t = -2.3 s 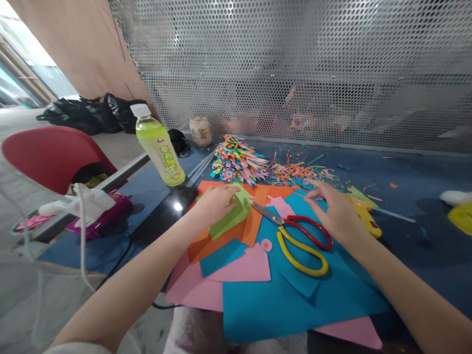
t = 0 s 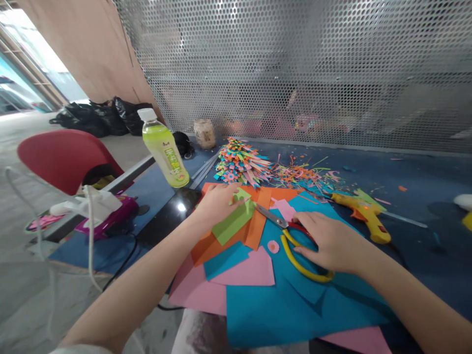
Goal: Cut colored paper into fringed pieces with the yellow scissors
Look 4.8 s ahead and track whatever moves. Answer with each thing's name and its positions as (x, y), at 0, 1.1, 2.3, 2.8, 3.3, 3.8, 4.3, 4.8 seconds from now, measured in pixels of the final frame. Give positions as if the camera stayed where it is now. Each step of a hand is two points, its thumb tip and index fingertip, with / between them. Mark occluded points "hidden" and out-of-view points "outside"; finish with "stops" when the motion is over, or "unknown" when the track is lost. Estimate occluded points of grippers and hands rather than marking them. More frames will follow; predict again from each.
scissors with yellow and red handles: (292, 235) (298, 223) (306, 201) (305, 201) (309, 205) (305, 207) (304, 216) (297, 224)
narrow orange paper strip: hidden hidden hidden hidden hidden (227, 192) (244, 192) (255, 190)
left hand: (241, 198)/(240, 185) (237, 197)/(243, 191) (239, 206)/(242, 195) (237, 206)/(244, 197) (228, 201)/(230, 188) (232, 193)/(238, 176) (256, 204)/(250, 187) (252, 196)/(248, 191)
right hand: (298, 244)/(294, 225) (311, 235)/(299, 213) (298, 212)/(315, 201) (300, 213)/(314, 199) (299, 213)/(313, 195) (298, 215)/(310, 197) (292, 221)/(297, 203) (290, 231)/(292, 210)

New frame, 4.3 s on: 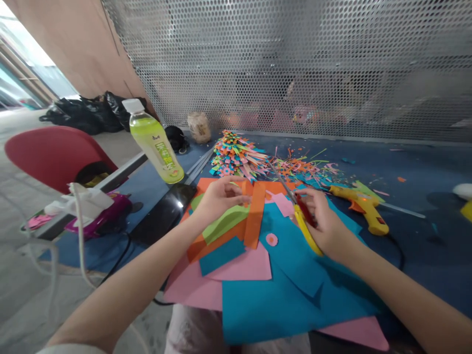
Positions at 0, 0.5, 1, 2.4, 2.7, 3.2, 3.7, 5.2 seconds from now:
scissors with yellow and red handles: (300, 209) (295, 217) (296, 217) (299, 217) (298, 218) (299, 223) (296, 227) (297, 228)
narrow orange paper strip: (239, 187) (251, 184) (250, 180) (248, 185) (247, 185) (248, 185) (251, 191) (256, 192)
left hand: (252, 199)/(246, 182) (248, 190)/(244, 186) (245, 188)/(241, 173) (251, 195)/(248, 181) (249, 193)/(246, 181) (248, 189)/(242, 176) (250, 191)/(242, 182) (250, 190)/(244, 183)
right hand: (289, 215)/(294, 197) (286, 225)/(289, 204) (286, 225)/(289, 210) (289, 222)/(292, 211) (287, 223)/(290, 210) (287, 226)/(287, 210) (284, 233)/(284, 216) (284, 234)/(285, 220)

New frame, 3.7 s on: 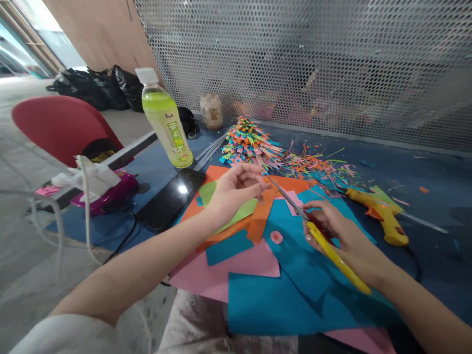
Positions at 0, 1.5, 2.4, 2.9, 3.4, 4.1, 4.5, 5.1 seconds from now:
scissors with yellow and red handles: (314, 228) (314, 229) (313, 229) (311, 228) (320, 220) (322, 210) (318, 211) (317, 210)
narrow orange paper strip: (266, 185) (271, 186) (274, 191) (274, 192) (270, 193) (270, 193) (273, 193) (270, 191)
left hand: (271, 184)/(261, 173) (271, 183)/(262, 174) (276, 191)/(269, 177) (277, 190)/(269, 176) (273, 193)/(266, 180) (266, 202)/(273, 184) (264, 197)/(276, 184) (274, 192)/(266, 179)
right hand: (300, 233)/(300, 215) (300, 233)/(301, 219) (299, 235)/(300, 217) (298, 233)/(300, 217) (306, 222)/(311, 211) (317, 210)/(322, 197) (314, 212)/(319, 198) (309, 212)/(316, 197)

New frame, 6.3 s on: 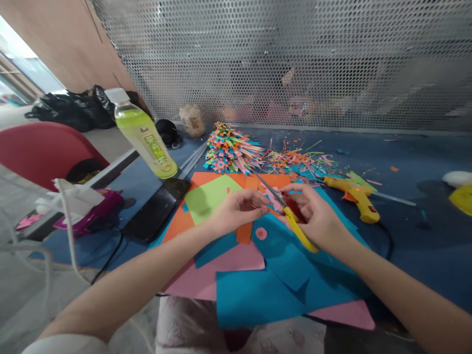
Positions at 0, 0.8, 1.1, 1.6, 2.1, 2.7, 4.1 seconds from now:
scissors with yellow and red handles: (290, 214) (298, 204) (300, 205) (296, 211) (306, 203) (322, 182) (300, 206)
narrow orange paper strip: (272, 207) (273, 206) (245, 173) (257, 176) (272, 167) (294, 150) (277, 205)
left hand: (273, 211)/(268, 206) (273, 207)/(267, 210) (244, 175)/(242, 178) (255, 180)/(255, 181) (272, 167)/(271, 171) (290, 150)/(291, 154) (282, 215)/(279, 218)
right hand: (277, 221)/(283, 194) (279, 210)/(292, 187) (282, 207)/(289, 192) (277, 213)/(287, 199) (287, 201)/(295, 191) (305, 178)/(319, 179) (284, 218)/(290, 192)

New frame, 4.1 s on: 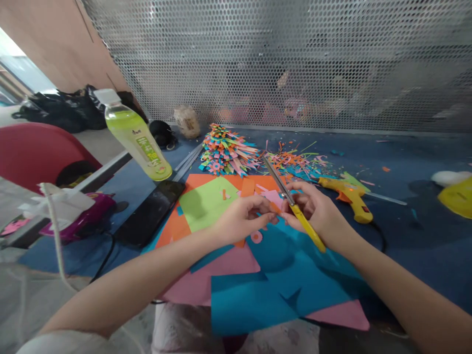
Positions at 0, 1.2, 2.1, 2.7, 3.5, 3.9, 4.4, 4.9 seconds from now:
narrow orange paper strip: (273, 207) (253, 187) (254, 188) (254, 189) (255, 189) (254, 189) (254, 191) hidden
left hand: (278, 217)/(275, 220) (258, 185)/(249, 192) (260, 189)/(249, 195) (257, 189)/(250, 196) (255, 190)/(252, 195) (254, 186)/(254, 193) (256, 189)/(256, 199) (259, 191)/(257, 204)
right hand: (279, 220)/(285, 194) (279, 223)/(282, 206) (279, 226)/(282, 207) (279, 225)/(284, 208) (280, 225)/(286, 209) (281, 224)/(287, 209) (279, 224)/(285, 209) (285, 210)/(292, 201)

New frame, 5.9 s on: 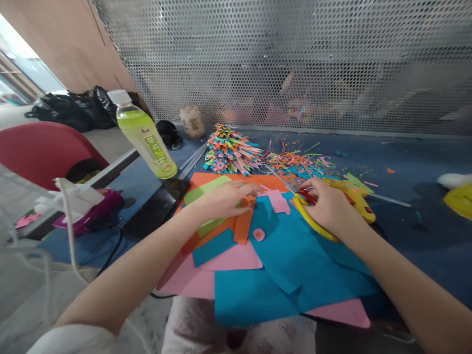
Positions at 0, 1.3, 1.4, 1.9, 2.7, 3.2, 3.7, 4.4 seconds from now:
scissors with yellow and red handles: (302, 200) (308, 191) (309, 190) (312, 189) (304, 188) (314, 181) (302, 191) (299, 198)
left hand: (249, 205)/(259, 192) (262, 181)/(270, 168) (264, 185)/(273, 169) (269, 173)/(279, 162) (256, 194)/(264, 183) (259, 196)/(265, 174) (260, 200)/(263, 176) (253, 186)/(254, 186)
right hand: (294, 200)/(300, 190) (304, 193)/(307, 185) (305, 191)/(309, 183) (307, 189)/(313, 182) (294, 190)/(301, 182) (296, 186)/(306, 171) (291, 195)/(298, 178) (283, 204)/(291, 185)

